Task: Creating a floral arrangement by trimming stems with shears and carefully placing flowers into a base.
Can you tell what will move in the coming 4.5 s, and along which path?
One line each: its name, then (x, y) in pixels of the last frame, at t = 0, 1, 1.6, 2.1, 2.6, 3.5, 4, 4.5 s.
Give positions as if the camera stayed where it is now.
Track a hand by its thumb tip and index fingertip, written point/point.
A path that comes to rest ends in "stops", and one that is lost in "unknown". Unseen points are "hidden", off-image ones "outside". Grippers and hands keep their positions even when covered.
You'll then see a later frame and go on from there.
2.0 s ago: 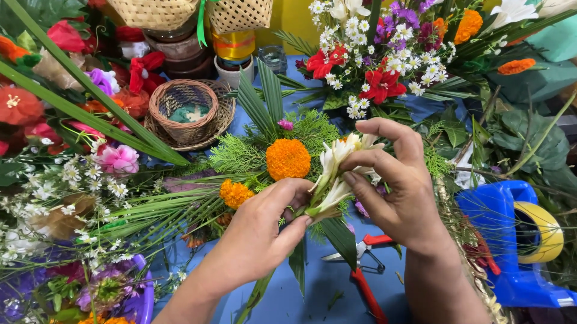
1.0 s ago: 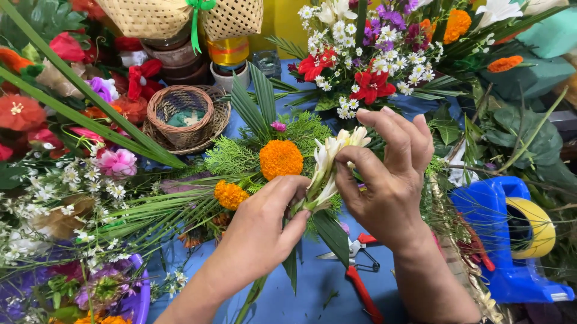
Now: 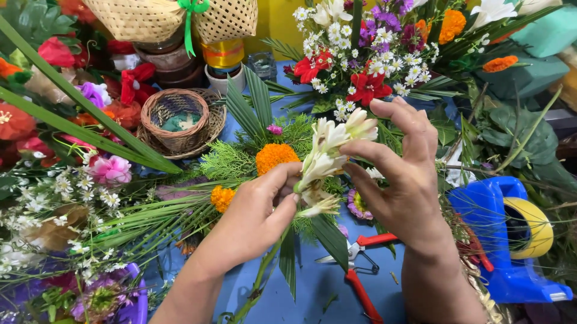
white tuberose flower stem: (316, 171) (308, 168) (308, 167) (313, 175) (317, 175) (315, 172) (294, 162) (311, 171)
left hand: (295, 197)/(310, 173) (287, 192)/(305, 164) (289, 192)/(301, 159) (295, 199)/(313, 168) (300, 200)/(315, 170) (300, 197)/(317, 170) (277, 185)/(293, 156) (293, 190)/(302, 169)
right hand: (346, 160)/(345, 150) (324, 174)/(318, 175) (319, 178)/(319, 187) (332, 175)/(321, 180) (314, 189)/(318, 187) (328, 188)/(322, 191) (337, 190)/(338, 193) (375, 209)/(371, 200)

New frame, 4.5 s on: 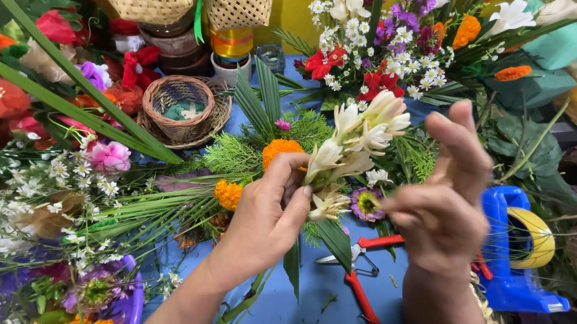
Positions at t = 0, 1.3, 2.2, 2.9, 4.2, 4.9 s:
white tuberose flower stem: (326, 171) (334, 177) (341, 178) (341, 182) (357, 179) (356, 174)
left hand: (307, 190)/(316, 169) (321, 196)/(322, 174) (326, 200)/(324, 176) (334, 202)/(327, 169) (334, 201)/(350, 174) (333, 198)/(349, 171)
right hand: (396, 215)/(391, 206) (345, 174)/(349, 173) (393, 159)/(402, 153) (392, 165)/(389, 155) (369, 164)/(369, 162) (374, 163)/(374, 155)

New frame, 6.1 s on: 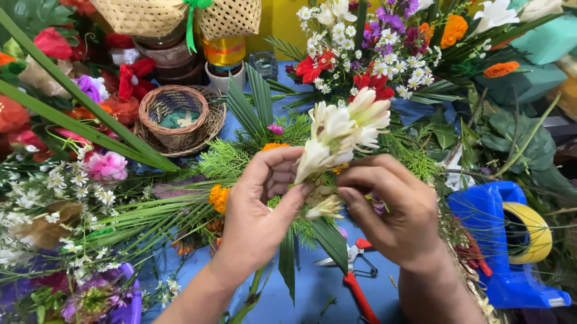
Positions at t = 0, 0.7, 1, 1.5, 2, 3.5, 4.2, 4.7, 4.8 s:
white tuberose flower stem: (320, 169) (313, 171) (317, 172) (300, 165) (303, 165) (282, 152) (281, 152) (290, 152) (300, 156)
left hand: (309, 185)/(303, 155) (301, 185)/(302, 156) (308, 189)/(306, 159) (289, 173)/(292, 147) (296, 175)/(294, 147) (274, 163)/(266, 136) (273, 161)/(266, 137) (284, 161)/(281, 140) (291, 164)/(287, 143)
right hand: (346, 186)/(344, 181) (338, 184)/(334, 174) (331, 185)/(329, 173) (327, 196)/(325, 193) (346, 193)/(333, 177) (291, 253)/(277, 238) (281, 252)/(273, 236) (290, 243)/(276, 230) (294, 239)/(279, 225)

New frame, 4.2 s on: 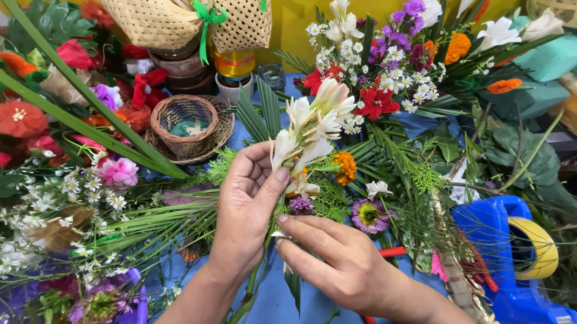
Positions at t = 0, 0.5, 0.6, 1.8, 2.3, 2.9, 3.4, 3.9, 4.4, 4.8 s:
white tuberose flower stem: (293, 162) (301, 163) (310, 166) (340, 175) (350, 180) (351, 182) (353, 184) (349, 182) (350, 182) (346, 179)
left hand: (285, 171)/(278, 148) (295, 171)/(292, 151) (302, 174)/(297, 154) (331, 183)/(335, 163) (338, 193)/(342, 172) (343, 195)/(348, 175) (341, 197)/(346, 179) (336, 196)/(343, 172) (339, 196)/(343, 171) (335, 193)/(341, 171)
right hand: (291, 260)/(284, 244) (300, 252)/(287, 238) (304, 248)/(290, 233) (389, 169)/(394, 144) (392, 159)/(401, 143) (387, 158)/(398, 148) (391, 157)/(392, 154) (384, 156)/(392, 148) (383, 157)/(384, 151) (375, 159)/(372, 160)

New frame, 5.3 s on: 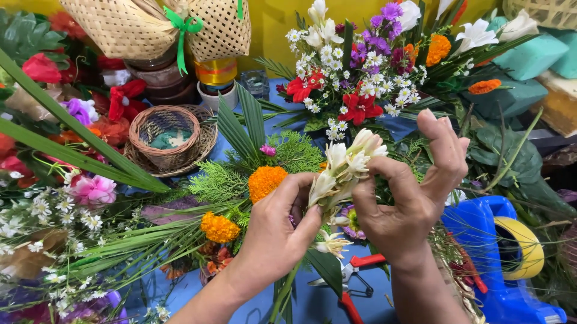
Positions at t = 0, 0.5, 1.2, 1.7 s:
white tuberose flower stem: (329, 193) (320, 191) (317, 192) (307, 191)
left hand: (317, 208)/(322, 185) (319, 203)/(315, 177) (320, 200)/(312, 179) (310, 192)/(301, 179)
right hand: (371, 172)/(366, 166) (350, 172)/(350, 171) (344, 177)/(345, 175) (327, 189)/(328, 187)

